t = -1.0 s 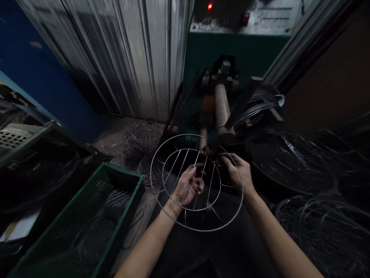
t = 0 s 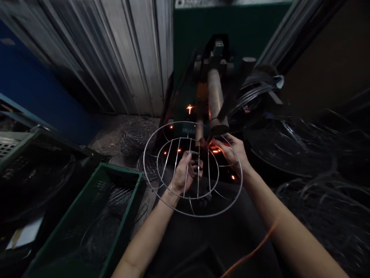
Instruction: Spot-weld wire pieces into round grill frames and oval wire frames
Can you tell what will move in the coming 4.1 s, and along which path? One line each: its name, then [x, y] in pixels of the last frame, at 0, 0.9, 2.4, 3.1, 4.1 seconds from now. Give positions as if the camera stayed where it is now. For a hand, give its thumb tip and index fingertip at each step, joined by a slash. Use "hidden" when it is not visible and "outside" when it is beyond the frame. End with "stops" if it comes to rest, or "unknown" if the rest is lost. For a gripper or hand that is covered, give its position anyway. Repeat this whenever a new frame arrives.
left hand: [194, 154]/[198, 156] [183, 146]/[187, 152] [188, 147]/[189, 149] [189, 143]/[190, 146] [191, 143]/[192, 145]
right hand: [215, 142]/[216, 139] [214, 142]/[216, 142] [222, 152]/[228, 154] [224, 145]/[230, 148] [224, 149]/[229, 151]

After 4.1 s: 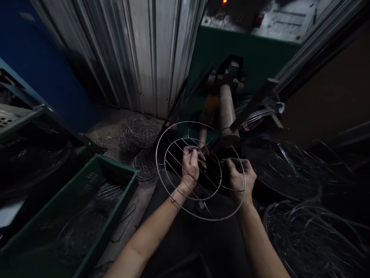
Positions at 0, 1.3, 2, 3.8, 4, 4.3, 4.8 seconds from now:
round wire grill frame: [199, 170] [189, 156] [196, 181] [201, 204] stops
left hand: [197, 147]/[196, 149] [191, 141]/[191, 144] [193, 166]/[192, 170] [214, 246]/[216, 252] unknown
right hand: [226, 158]/[230, 161] [223, 159]/[225, 157] [283, 270]/[281, 250] [250, 188]/[251, 169] [291, 133]/[288, 129] [282, 116]/[291, 109] [302, 137]/[293, 134]

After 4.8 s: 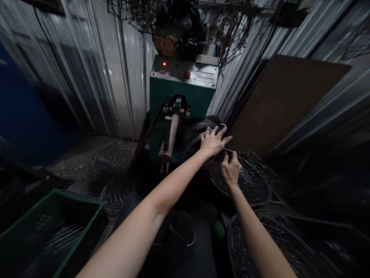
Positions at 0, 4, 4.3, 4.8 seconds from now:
left hand: [229, 139]/[227, 131] [254, 159]/[262, 151] [142, 239]/[162, 225] [139, 255]/[150, 243]

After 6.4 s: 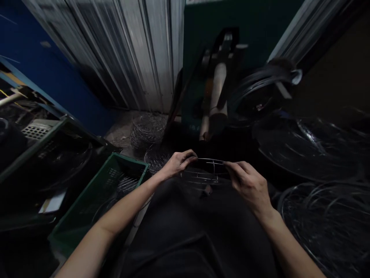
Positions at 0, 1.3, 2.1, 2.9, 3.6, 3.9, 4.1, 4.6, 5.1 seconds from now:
round wire grill frame: [205, 171] [208, 173] [205, 156] [205, 153] [207, 154] [208, 152] [211, 166] [212, 185] [210, 165]
thin wire ring: [208, 161] [210, 162] [207, 144] [206, 142] [207, 142] [207, 143] [210, 157] [215, 177] [212, 156]
left hand: [197, 158]/[197, 161] [206, 159]/[208, 160] [202, 142]/[203, 144] [203, 139]/[205, 140] [203, 137]/[205, 139] [203, 138]/[202, 141] [198, 153]/[197, 155] [210, 175]/[211, 174] [206, 154]/[208, 154]
right hand: [229, 170]/[224, 164] [229, 170]/[221, 164] [219, 148]/[217, 146] [218, 145]/[217, 143] [217, 144]/[214, 141] [242, 148]/[240, 144] [236, 166]/[236, 163] [226, 184]/[221, 182] [217, 162]/[217, 163]

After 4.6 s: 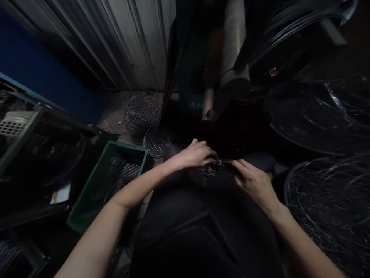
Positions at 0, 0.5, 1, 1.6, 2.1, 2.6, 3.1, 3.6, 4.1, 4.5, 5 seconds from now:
round wire grill frame: [215, 167] [214, 146] [203, 134] [202, 132] [205, 135] [206, 145] [206, 135] [208, 135] [208, 135] [207, 134] [203, 130]
thin wire ring: [220, 161] [216, 140] [207, 125] [205, 123] [206, 128] [211, 132] [210, 126] [210, 127] [211, 128] [209, 127] [207, 120]
left hand: [215, 160]/[215, 158] [210, 138]/[212, 136] [203, 121]/[203, 117] [204, 117]/[204, 112] [204, 116]/[203, 111] [206, 136]/[207, 127] [206, 129]/[206, 125] [205, 130]/[204, 126] [205, 132]/[205, 125] [202, 129]/[204, 124] [206, 122]/[208, 116]
right hand: [233, 168]/[226, 166] [225, 146]/[223, 146] [218, 125]/[218, 127] [216, 120]/[217, 121] [241, 130]/[240, 129] [224, 133]/[219, 133] [216, 128]/[215, 130] [216, 130]/[218, 131] [213, 132]/[219, 134] [217, 129]/[217, 127] [218, 118]/[218, 119]

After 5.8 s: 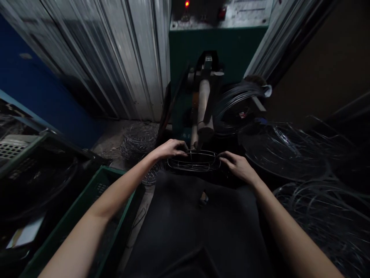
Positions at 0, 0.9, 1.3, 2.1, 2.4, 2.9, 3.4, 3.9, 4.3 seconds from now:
left hand: [187, 155]/[187, 151] [194, 157]/[194, 152] [193, 157]/[192, 152] [192, 153]/[190, 149] [186, 152]/[184, 144] [194, 154]/[193, 149] [194, 153]/[192, 149] [194, 153]/[191, 148] [191, 155]/[189, 151]
right hand: [219, 157]/[217, 157] [206, 153]/[206, 154] [205, 153]/[205, 154] [223, 155]/[222, 153] [218, 154]/[216, 155] [202, 154]/[204, 153] [203, 151]/[204, 152] [206, 149]/[204, 149] [224, 158]/[223, 156]

